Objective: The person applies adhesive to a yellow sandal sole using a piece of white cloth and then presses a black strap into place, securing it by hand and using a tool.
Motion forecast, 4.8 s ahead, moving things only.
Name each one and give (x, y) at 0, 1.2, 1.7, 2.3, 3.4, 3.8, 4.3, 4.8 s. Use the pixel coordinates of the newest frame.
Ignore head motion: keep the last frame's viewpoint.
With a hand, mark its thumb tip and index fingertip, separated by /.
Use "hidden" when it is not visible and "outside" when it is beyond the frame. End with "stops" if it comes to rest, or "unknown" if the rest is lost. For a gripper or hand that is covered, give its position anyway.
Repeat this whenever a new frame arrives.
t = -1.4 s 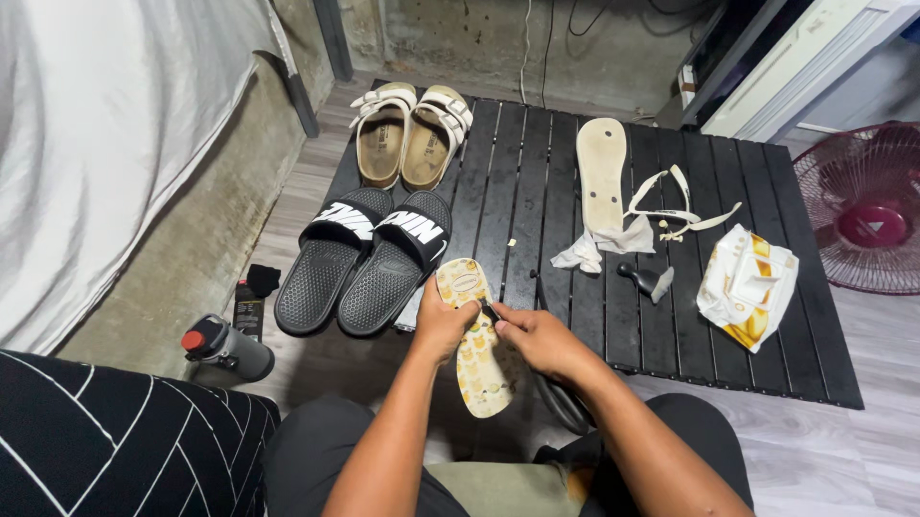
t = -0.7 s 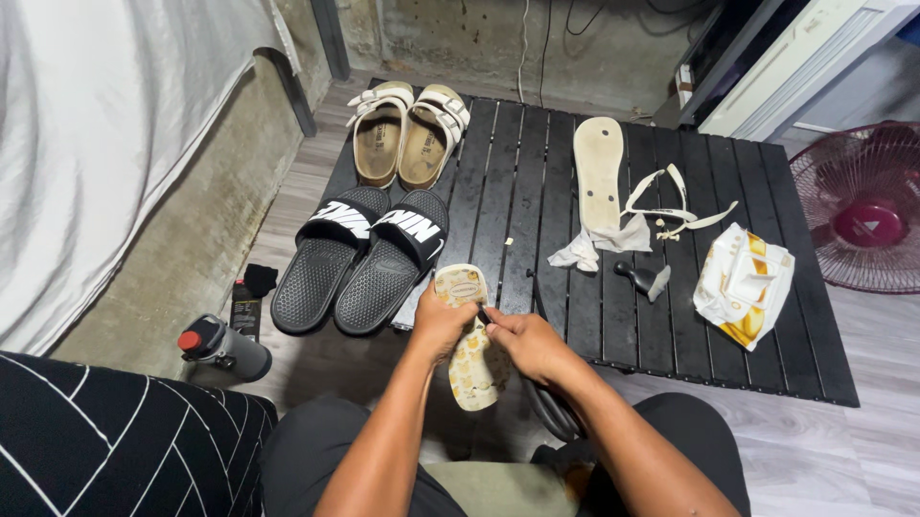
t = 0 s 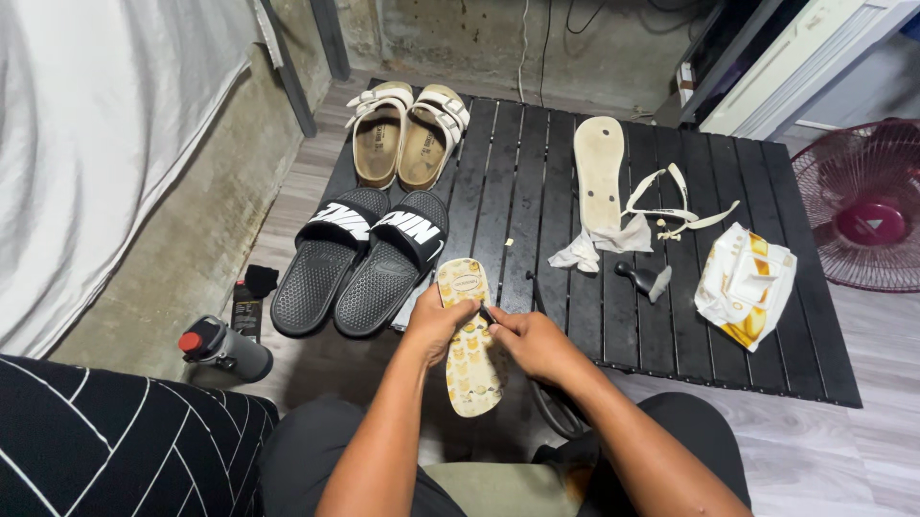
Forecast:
yellow patterned sandal sole: (470, 340) (463, 312) (458, 300) (459, 300) (454, 314) stops
black sandal strap: (536, 294) (520, 282) (493, 279) (492, 277) (496, 346) (470, 295) stops
black-handled scissors: (542, 383) (535, 372) (532, 371) (536, 366) (525, 359) (531, 374) (516, 378) (510, 381)
left hand: (474, 304)/(473, 284) (462, 287)/(459, 265) (453, 279)/(444, 261) (454, 280)/(454, 259) (459, 286)/(458, 270) (449, 277)/(444, 266) (455, 280)/(451, 267) (454, 278)/(452, 267)
right hand: (493, 330)/(491, 314) (483, 314)/(480, 295) (477, 310)/(477, 286) (476, 307)/(470, 286) (473, 298)/(470, 306) (473, 316)/(468, 302) (469, 308)/(462, 302) (468, 310)/(467, 300)

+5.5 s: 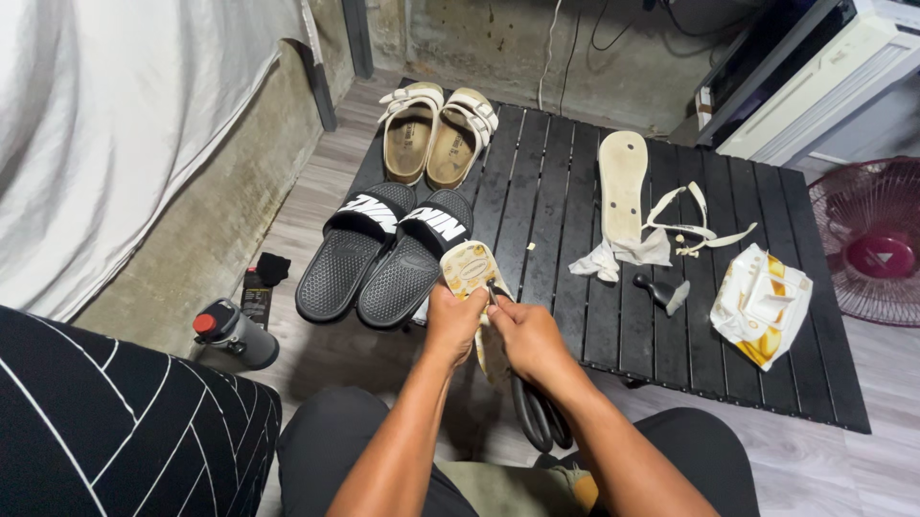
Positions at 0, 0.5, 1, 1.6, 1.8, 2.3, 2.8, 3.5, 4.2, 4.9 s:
black sandal strap: (497, 293) (497, 297) (502, 300) (519, 331) (518, 335) (518, 355) (516, 349) (503, 298) stops
black-handled scissors: (526, 385) (525, 386) (572, 379) (571, 373) (570, 374) (572, 378) (572, 378) (549, 387) (531, 392) (534, 385)
left hand: (483, 289)/(486, 275) (483, 287)/(481, 271) (483, 283)/(468, 257) (488, 287)/(480, 260) (487, 286)/(482, 261) (491, 294)/(489, 267) (494, 293)/(489, 261) (490, 287)/(484, 262) stops
right hand: (492, 308)/(494, 310) (490, 309)/(497, 300) (516, 306)/(505, 303) (515, 312)/(506, 327) (512, 311)/(502, 311) (507, 312)/(499, 317) (515, 311)/(506, 311) (504, 313)/(504, 306) (494, 308)/(495, 304) (495, 301)/(485, 302)

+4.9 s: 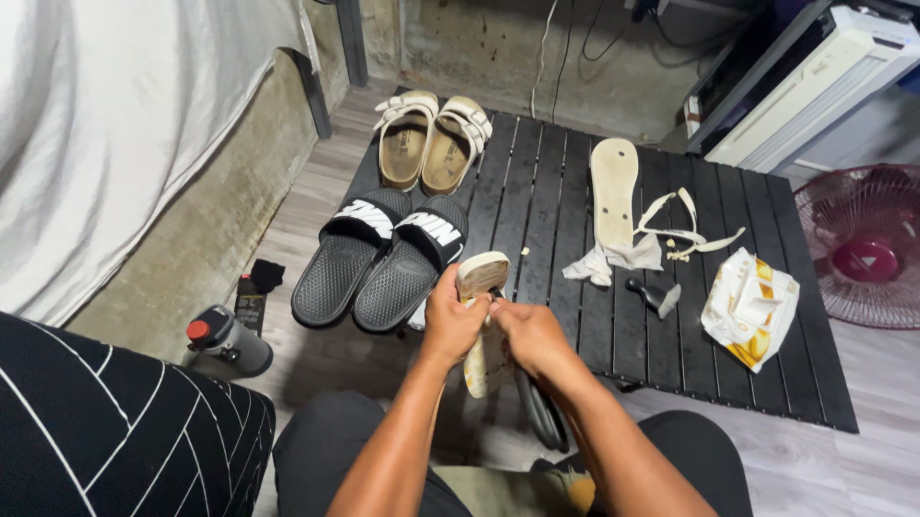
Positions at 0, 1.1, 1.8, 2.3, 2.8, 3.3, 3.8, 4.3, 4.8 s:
right hand: (493, 304)/(483, 306) (500, 304)/(484, 315) (494, 309)/(480, 326) (498, 316)/(486, 304) (499, 312)/(486, 303) (498, 312)/(485, 309) (495, 311)/(480, 315) (493, 307)/(481, 316) (497, 311)/(487, 317)

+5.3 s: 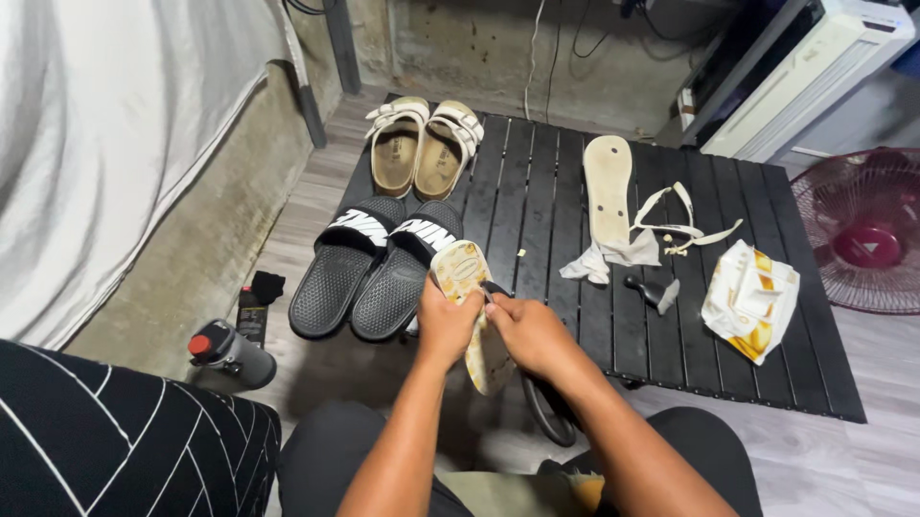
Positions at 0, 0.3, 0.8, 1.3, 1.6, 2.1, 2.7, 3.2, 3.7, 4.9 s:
yellow patterned sandal sole: (476, 316) (473, 316) (471, 317) (476, 326) (474, 317) (480, 324) stops
black sandal strap: (499, 290) (497, 290) (495, 291) (499, 297) (511, 297) (523, 312) hidden hidden (534, 348) (533, 382)
black-handled scissors: (536, 388) (537, 387) (536, 389) (539, 388) (547, 405) (598, 323) (637, 335) stops
left hand: (476, 290)/(461, 266) (472, 290)/(459, 266) (474, 292)/(475, 278) (479, 299)/(475, 277) (472, 290)/(462, 271) (480, 294)/(474, 279) (488, 300)/(485, 280) (485, 302)/(479, 283) (484, 299)/(479, 277) (484, 317)/(475, 301)
right hand: (489, 306)/(491, 299) (489, 310)/(489, 302) (487, 309)/(487, 311) (489, 310)/(490, 312) (489, 322)/(492, 307) (589, 319)/(578, 290) (504, 302)/(500, 279) (495, 300)/(501, 297) (503, 303)/(497, 300) (504, 308)/(507, 315)

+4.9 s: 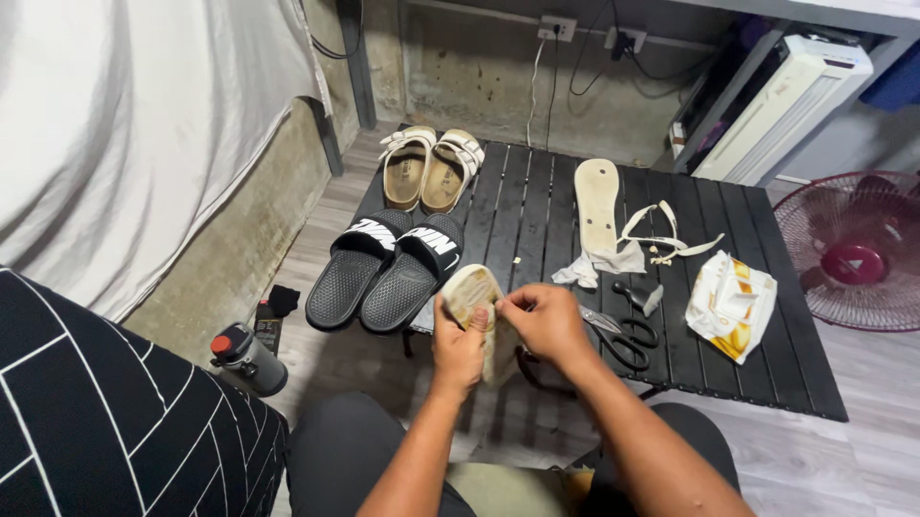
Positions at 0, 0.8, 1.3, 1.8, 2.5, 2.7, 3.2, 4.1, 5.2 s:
yellow patterned sandal sole: (484, 320) (509, 326) (512, 318) (511, 314) (513, 316) (519, 326) stops
black sandal strap: (529, 368) (535, 306) (553, 311) (527, 300) (532, 310) (548, 291) (539, 293) (557, 306) (544, 317)
left hand: (485, 307)/(478, 295) (479, 323)/(462, 281) (496, 331)/(493, 301) (487, 320)/(482, 294) (464, 312)/(465, 296) (472, 318)/(471, 301) (461, 314)/(452, 299) (469, 322)/(455, 302) (494, 312)/(499, 309)
right hand: (504, 302)/(507, 308) (540, 310)/(539, 296) (541, 311)/(541, 293) (523, 294)/(522, 278) (548, 327)/(556, 321) (565, 298)/(569, 287) (552, 313)/(542, 287) (551, 307)/(563, 320) (542, 323)/(540, 321)

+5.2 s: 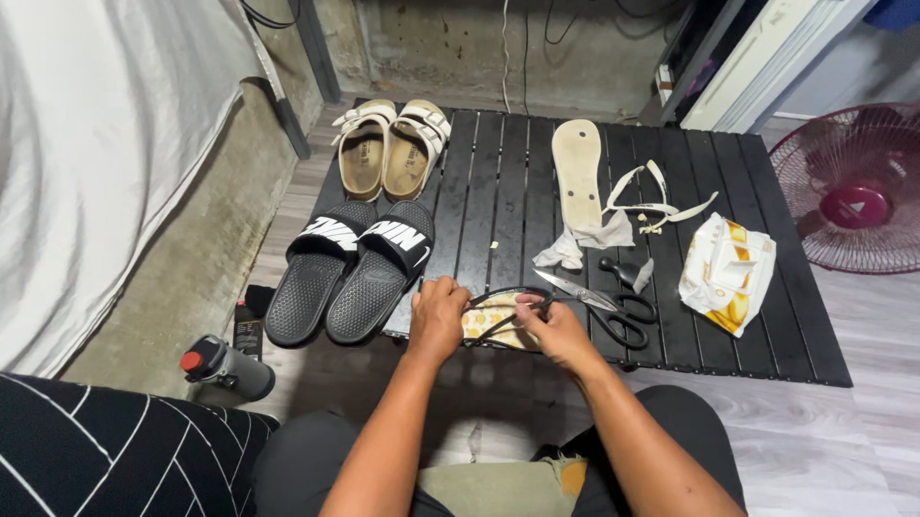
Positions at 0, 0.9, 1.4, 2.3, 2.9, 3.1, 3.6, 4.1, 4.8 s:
yellow patterned sandal sole: (493, 322) (491, 321) (490, 318) (468, 298) (465, 310) (471, 312) (470, 315) (467, 304) (474, 313)
black sandal strap: (520, 302) (502, 288) (511, 293) (502, 332) (490, 294) (495, 291) (482, 300) (488, 334) (499, 299)
left hand: (466, 303)/(471, 299) (456, 302)/(464, 301) (463, 310)/(454, 296) (458, 320)/(446, 269) (459, 333)/(450, 285) (456, 339)/(450, 294) (461, 344)/(440, 285) (460, 334)/(440, 272) (458, 341)/(454, 296)
right hand: (518, 310)/(517, 306) (509, 332)/(511, 309) (500, 327)/(510, 293) (472, 286)/(475, 297) (490, 311)/(482, 288) (499, 292)/(497, 273) (485, 311)/(483, 287) (456, 294)/(463, 293) (505, 288)/(511, 280)

